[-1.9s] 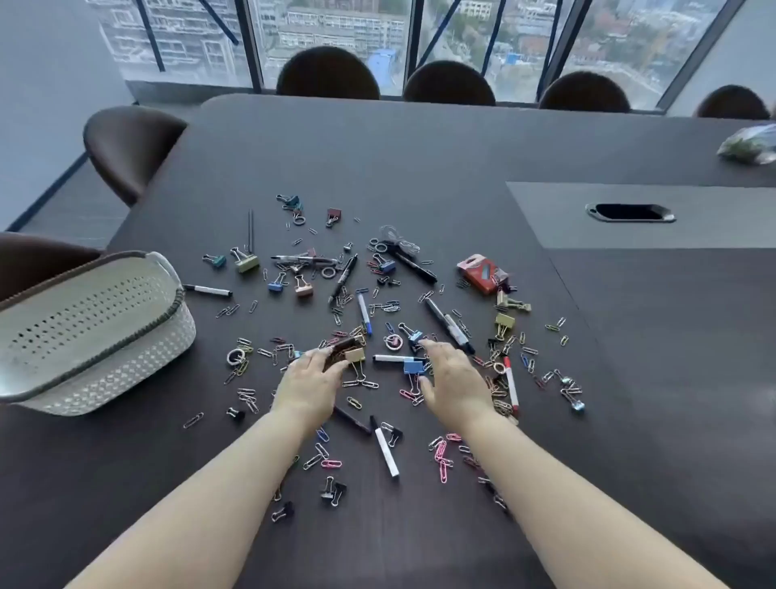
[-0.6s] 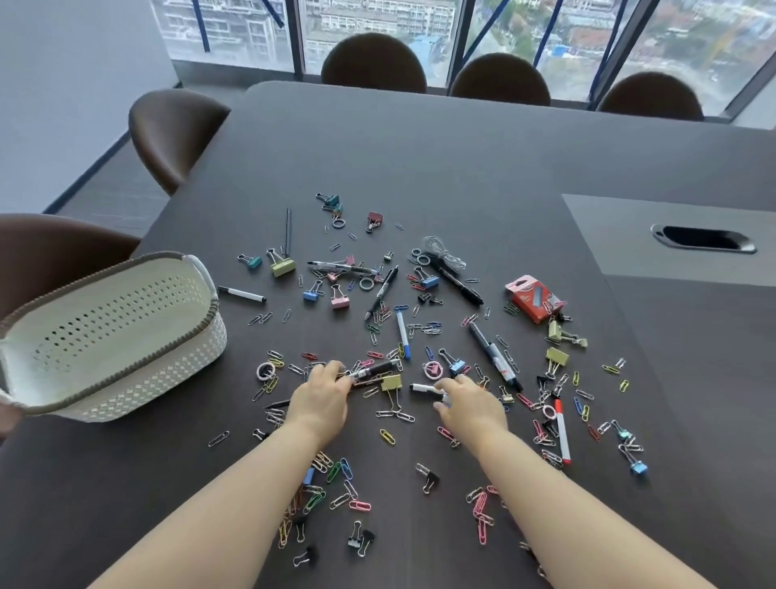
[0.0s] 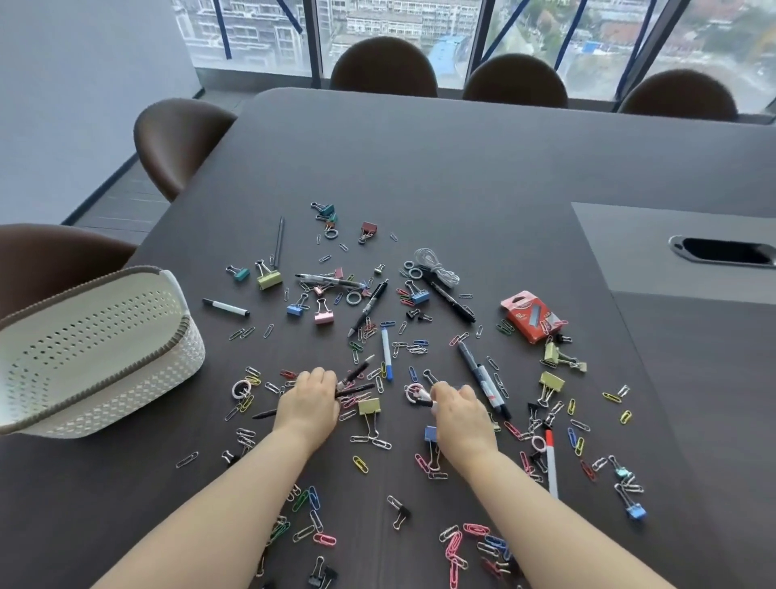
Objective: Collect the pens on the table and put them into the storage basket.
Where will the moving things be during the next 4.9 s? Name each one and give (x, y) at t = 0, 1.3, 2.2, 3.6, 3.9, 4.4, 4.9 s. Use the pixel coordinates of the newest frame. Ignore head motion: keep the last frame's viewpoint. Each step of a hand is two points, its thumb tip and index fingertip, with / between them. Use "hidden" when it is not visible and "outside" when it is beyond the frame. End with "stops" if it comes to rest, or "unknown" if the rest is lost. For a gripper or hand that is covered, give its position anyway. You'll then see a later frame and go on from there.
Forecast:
bunch of black pens: (352, 381) (417, 342) (402, 339) (363, 272) (331, 260) (274, 230) (283, 225)
bunch of marker pens: (424, 396) (490, 376) (467, 347) (442, 292) (411, 271) (321, 274) (356, 260)
blue and white marker: (387, 352) (389, 335) hidden hidden hidden hidden hidden
red and white marker: (550, 461) (497, 369) hidden (449, 292) (414, 275) (329, 270) hidden
thick grey and black marker: (484, 380) (483, 372) (467, 347) hidden hidden hidden hidden
black gel pen: (369, 307) (369, 307) (369, 307) (363, 272) hidden hidden hidden
silver pen: (331, 281) (331, 281) (331, 281) (331, 281) (331, 281) (311, 275) hidden
left hand: (334, 393)/(330, 384) (393, 360)/(396, 358) (389, 357)/(383, 356) (354, 288)/(346, 286) (321, 282)/(315, 273) (268, 254)/(267, 252) (286, 240)/(272, 241)
right hand: (446, 403)/(436, 392) (506, 387)/(503, 376) (471, 363)/(481, 366) (444, 302)/(457, 304) (410, 284)/(423, 286) (328, 279)/(338, 276) (361, 271)/(366, 263)

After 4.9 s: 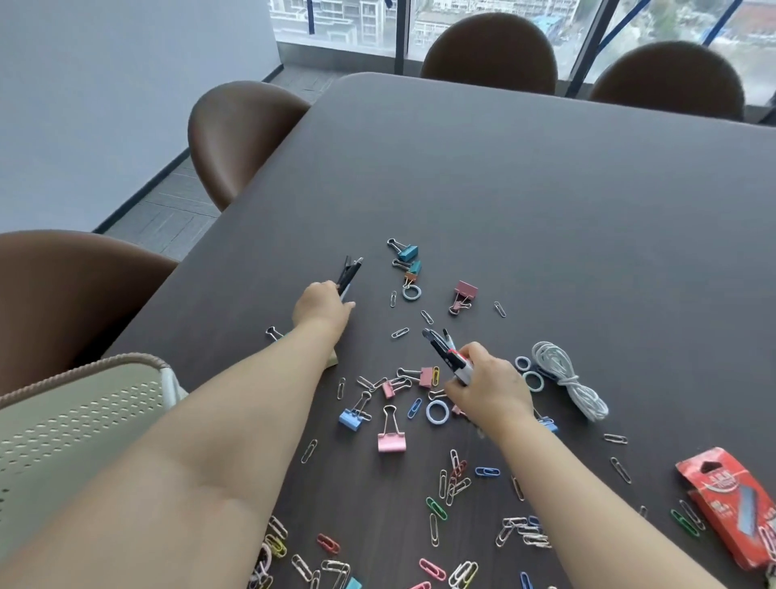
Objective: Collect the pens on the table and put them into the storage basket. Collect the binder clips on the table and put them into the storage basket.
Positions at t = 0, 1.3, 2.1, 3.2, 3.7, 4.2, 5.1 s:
bunch of black pens: (348, 276) (280, 375) (300, 426) (64, 477) (12, 531) stops
bunch of marker pens: (447, 353) (445, 411) (442, 414) (318, 450) (139, 445) (91, 491) (91, 491)
red and white marker: hidden (461, 414) (456, 425) (299, 501) (49, 513) hidden hidden
white marker with black cap: hidden (282, 393) (292, 448) hidden hidden hidden hidden
left hand: (350, 299)/(331, 296) (286, 415)/(273, 397) (300, 455)/(279, 449) outside/(0, 521) outside outside outside
right hand: (454, 375)/(462, 360) (463, 449)/(474, 396) (460, 460)/(465, 439) (289, 543)/(306, 526) (27, 556)/(67, 520) outside/(39, 488) outside

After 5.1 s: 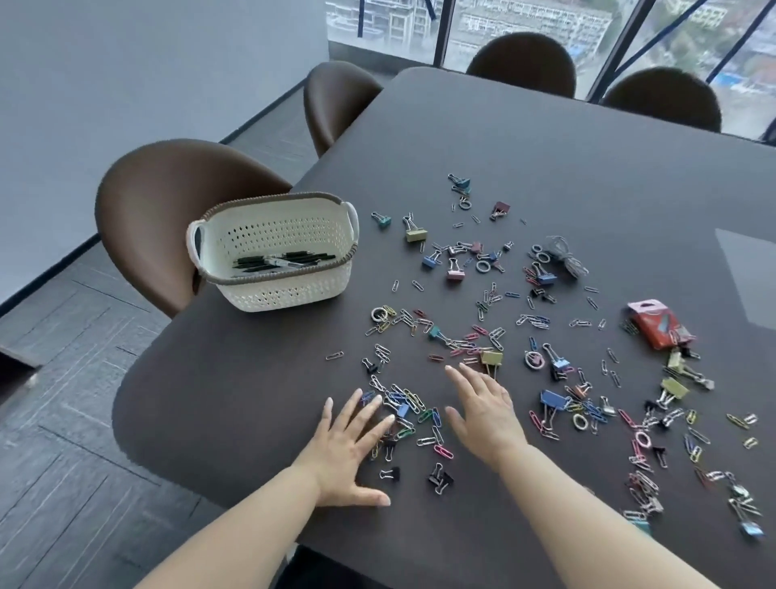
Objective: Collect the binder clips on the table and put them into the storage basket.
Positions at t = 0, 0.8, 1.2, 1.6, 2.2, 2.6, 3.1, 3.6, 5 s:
handful of clips with large blue binder clip: (554, 400) (554, 400) (552, 394) (558, 396) (554, 390) (541, 392) (538, 394) (547, 393) (321, 219)
handful of small binder clips and paper clips: (406, 413) (449, 399) (470, 405) (478, 403) (484, 387) (480, 380) (477, 381) (473, 383) (258, 240)
left hand: (395, 498)/(392, 407) (471, 480)/(449, 397) (474, 445)/(466, 404) (510, 466)/(490, 393) (507, 401)/(503, 340) (497, 387)/(480, 357) (492, 388)/(473, 376) (489, 380)/(466, 388) (270, 226)/(266, 238)
right hand: (447, 403)/(448, 360) (543, 487)/(567, 450) (516, 431)/(527, 402) (545, 497)/(591, 448) (525, 408)/(565, 366) (534, 392)/(550, 388) (529, 395)/(547, 394) (542, 393)/(556, 373) (289, 213)/(306, 198)

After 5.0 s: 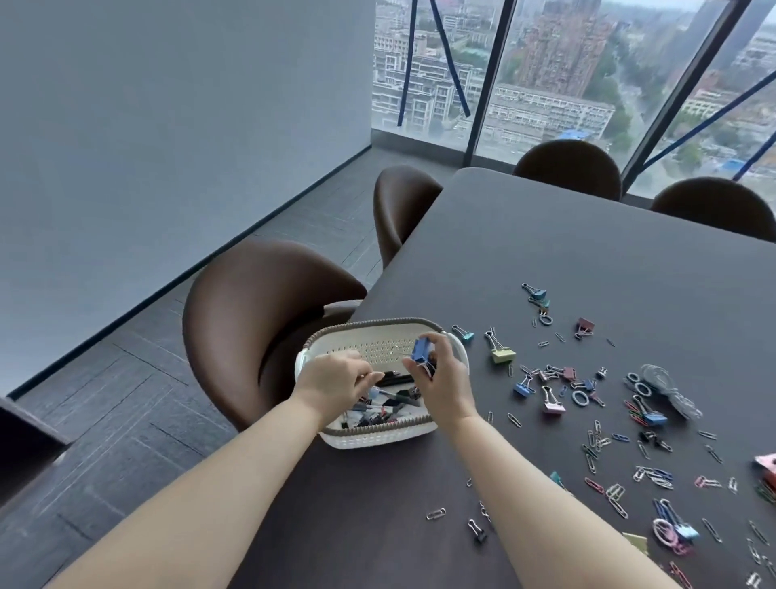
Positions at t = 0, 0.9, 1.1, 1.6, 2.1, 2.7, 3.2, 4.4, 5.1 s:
handful of clips with large blue binder clip: (421, 350) (367, 386) (367, 386) (367, 386) (367, 386) (367, 386) (367, 386) hidden hidden
handful of clips with yellow binder clip: (635, 543) (635, 543) (635, 543) (635, 543) (631, 542) (619, 520) (617, 520) (416, 335) hidden
handful of paper clips with white ring: (475, 457) (475, 457) (475, 457) (475, 457) (487, 461) (514, 497) (525, 507) (367, 374) (384, 395)
left hand: (381, 368)/(371, 375) (473, 471)/(472, 447) (501, 553)/(468, 475) outside/(570, 507) (563, 538)/(523, 447) (546, 504)/(528, 496) (551, 510)/(525, 507) (379, 359)/(371, 368) (449, 430)/(452, 417)
right hand: (404, 356)/(419, 338) (533, 471)/(539, 442) (586, 544)/(594, 510) outside (605, 554)/(653, 508) (606, 529)/(624, 511) (613, 527)/(623, 501) (406, 344)/(418, 317) (505, 416)/(503, 390)

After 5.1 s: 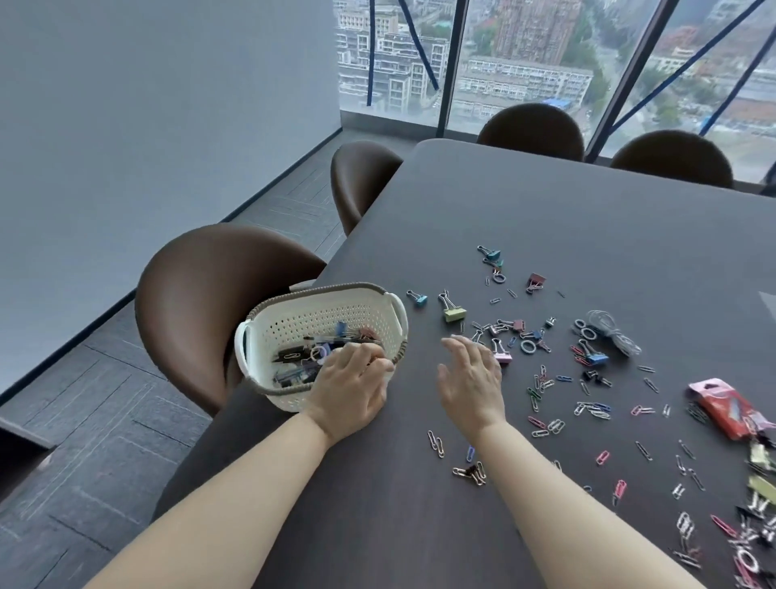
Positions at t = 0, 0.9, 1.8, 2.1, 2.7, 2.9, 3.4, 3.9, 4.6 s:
handful of yellow binder clips and paper clips: (763, 488) (763, 488) (763, 488) (750, 485) (737, 496) (752, 519) (720, 500) (700, 512) (716, 535)
handful of colourful paper clips: hidden (562, 499) (603, 450) (604, 455) (605, 453) (613, 457) (593, 498) (590, 495) (589, 489)
left hand: (385, 379)/(388, 367) (648, 545)/(613, 466) (669, 461)/(651, 424) (669, 462)/(650, 424) (669, 463)/(644, 440) (669, 465)/(649, 468) (678, 531)/(653, 464) (661, 506)/(631, 500) (658, 503)/(628, 498)
right hand: (440, 362)/(442, 341) (706, 588)/(752, 564) outside (752, 483)/outside (731, 496)/(736, 467) (752, 521)/(746, 489) (701, 524)/(729, 478) (709, 518)/(722, 514) (730, 575)/(727, 507)

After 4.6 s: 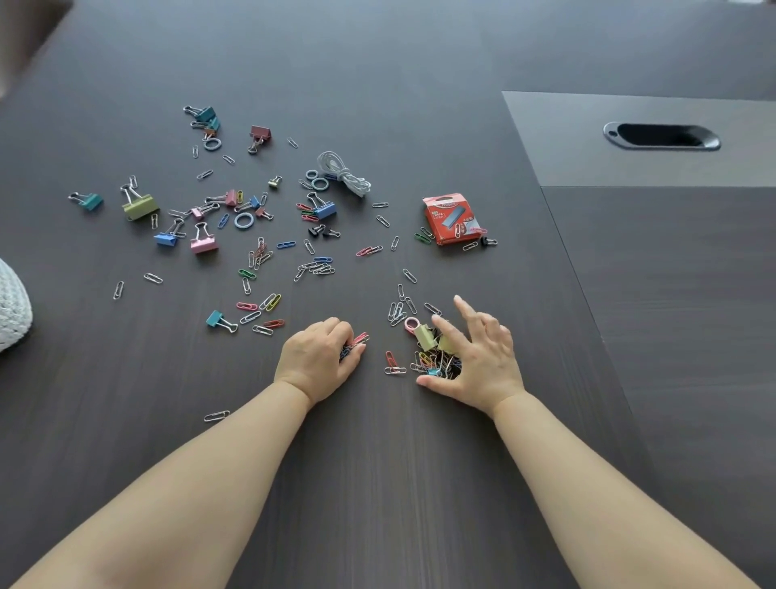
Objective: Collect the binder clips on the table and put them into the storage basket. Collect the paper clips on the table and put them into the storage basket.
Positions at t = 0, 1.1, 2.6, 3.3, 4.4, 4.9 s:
handful of yellow binder clips and paper clips: (434, 344) (327, 317) outside outside hidden hidden
handful of colourful paper clips: (353, 345) (209, 340) hidden hidden hidden hidden
pile of red, blue and silver paper clips: hidden (295, 384) (295, 384) hidden (305, 369) (300, 321)
pile of mixed paper clips and small binder clips: hidden (420, 346) (420, 346) (420, 346) (399, 355) (371, 308)
left hand: (360, 341)/(343, 345) (218, 328)/(198, 350) outside (100, 400)/(67, 357) (306, 390)/(270, 316) (316, 321)/(301, 259)
right hand: (419, 379)/(432, 316) (288, 330)/(316, 336) outside/(18, 289) (223, 379)/(241, 333) (358, 395)/(412, 318) (338, 320)/(375, 254)

